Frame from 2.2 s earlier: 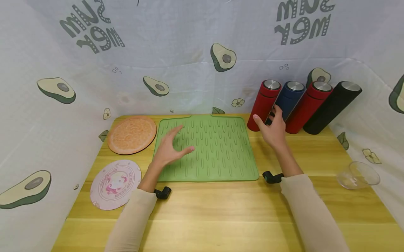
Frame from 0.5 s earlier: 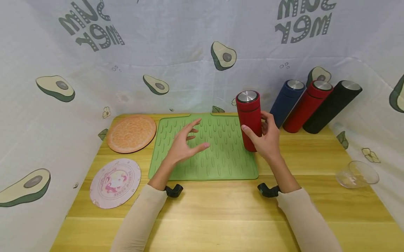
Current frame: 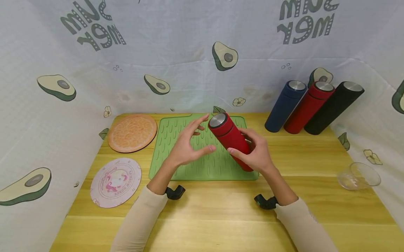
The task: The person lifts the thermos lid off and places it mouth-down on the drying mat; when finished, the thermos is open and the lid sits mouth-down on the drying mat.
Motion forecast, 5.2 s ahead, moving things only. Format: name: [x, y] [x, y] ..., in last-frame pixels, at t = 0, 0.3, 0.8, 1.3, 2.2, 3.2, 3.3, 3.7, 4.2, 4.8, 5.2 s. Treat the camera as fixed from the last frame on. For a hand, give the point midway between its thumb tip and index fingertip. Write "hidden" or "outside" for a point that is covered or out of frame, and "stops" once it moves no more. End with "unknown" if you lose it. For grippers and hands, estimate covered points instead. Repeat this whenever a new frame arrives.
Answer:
red thermos: [234, 145] [230, 152] [230, 158] [228, 143] [230, 146] [231, 147] [231, 147] [232, 144] [232, 144] [232, 148] [234, 145]
red thermos lid with steel top: [220, 124] [208, 137] [208, 145] [204, 134] [206, 139] [206, 142] [206, 142] [206, 136] [207, 137] [207, 144] [207, 139]
left hand: [219, 130] [224, 136] [222, 144] [216, 133] [215, 140] [213, 143] [213, 142] [213, 134] [213, 134] [215, 145] [215, 137]
right hand: [240, 139] [233, 149] [230, 155] [228, 144] [229, 147] [230, 149] [230, 148] [230, 144] [231, 144] [232, 149] [232, 145]

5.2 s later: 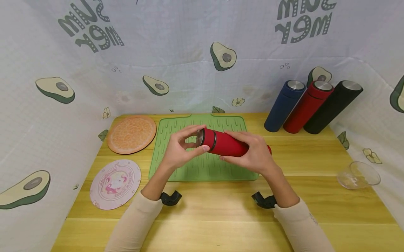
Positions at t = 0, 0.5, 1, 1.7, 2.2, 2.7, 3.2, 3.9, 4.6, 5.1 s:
red thermos: [233, 145] [233, 147] [233, 147] [238, 139] [252, 122] [262, 112] stops
red thermos lid with steel top: [206, 139] [207, 143] [207, 143] [200, 133] [182, 137] [162, 143] [160, 148] stops
left hand: [214, 137] [215, 144] [214, 143] [205, 130] [188, 134] [171, 139] [170, 145] [171, 146] [174, 144] [178, 140]
right hand: [231, 146] [232, 148] [232, 149] [237, 139] [253, 121] [268, 103] [269, 101] [272, 104] [288, 105] [299, 105]

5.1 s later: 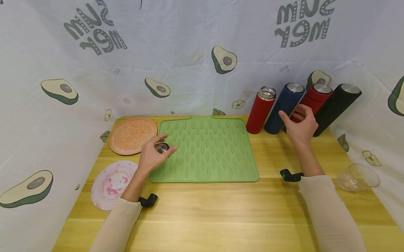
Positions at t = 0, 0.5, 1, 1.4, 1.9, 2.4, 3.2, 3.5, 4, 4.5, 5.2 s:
blue thermos: [283, 108] [283, 108] [284, 108] [283, 113] [262, 122] [235, 137] [221, 149] [224, 148] [225, 147] [225, 143] [229, 143]
blue thermos lid with steel top: [294, 91] [293, 91] [294, 92] [293, 96] [267, 97] [227, 116] [199, 139] [201, 140] [204, 139] [204, 134] [208, 135]
left hand: [179, 141] [185, 140] [195, 140] [198, 138] [204, 134] [213, 132] [216, 135] [214, 138] [215, 138] [213, 132] [214, 136]
right hand: [298, 107] [295, 105] [295, 105] [294, 110] [274, 116] [244, 133] [225, 149] [227, 150] [229, 149] [229, 144] [233, 144]

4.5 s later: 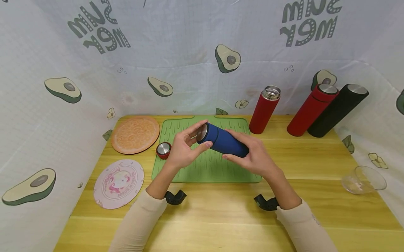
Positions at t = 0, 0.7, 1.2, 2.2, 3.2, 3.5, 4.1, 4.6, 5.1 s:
left hand: [216, 132] [217, 136] [216, 140] [215, 135] [217, 142] [217, 138] stops

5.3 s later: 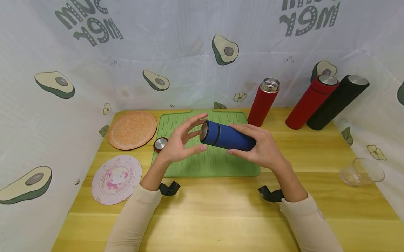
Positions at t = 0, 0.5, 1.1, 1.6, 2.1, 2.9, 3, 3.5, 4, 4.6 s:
blue thermos: [234, 139] [236, 141] [236, 140] [235, 140] [235, 141] [239, 140] [239, 139] [261, 127] [304, 109] [294, 103]
blue thermos lid with steel top: [210, 133] [210, 135] [212, 134] [210, 135] [210, 135] [211, 134] [211, 134] [192, 126] [180, 132] [182, 141]
left hand: [214, 131] [214, 136] [214, 131] [215, 135] [217, 134] [216, 129] [216, 128] [197, 122] [189, 129] [191, 141]
right hand: [237, 140] [237, 141] [238, 141] [237, 142] [237, 143] [238, 140] [239, 139] [262, 127] [304, 104] [300, 96]

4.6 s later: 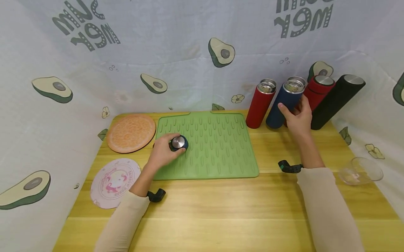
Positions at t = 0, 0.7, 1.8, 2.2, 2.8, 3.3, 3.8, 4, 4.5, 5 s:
blue thermos: [285, 104] [278, 103] [277, 107] stops
red thermos: [316, 92] [316, 92] [316, 92] [316, 92] [308, 101] [306, 107] [286, 116] [274, 122] [253, 129] [232, 139]
left hand: [189, 142] [192, 146] [193, 143] [197, 141] [208, 134] [213, 135] [215, 132] [218, 130] [222, 131] [223, 130]
right hand: [297, 97] [293, 98] [313, 102] [325, 101] [322, 96] [319, 101] [298, 111] [284, 115] [261, 124] [241, 136]

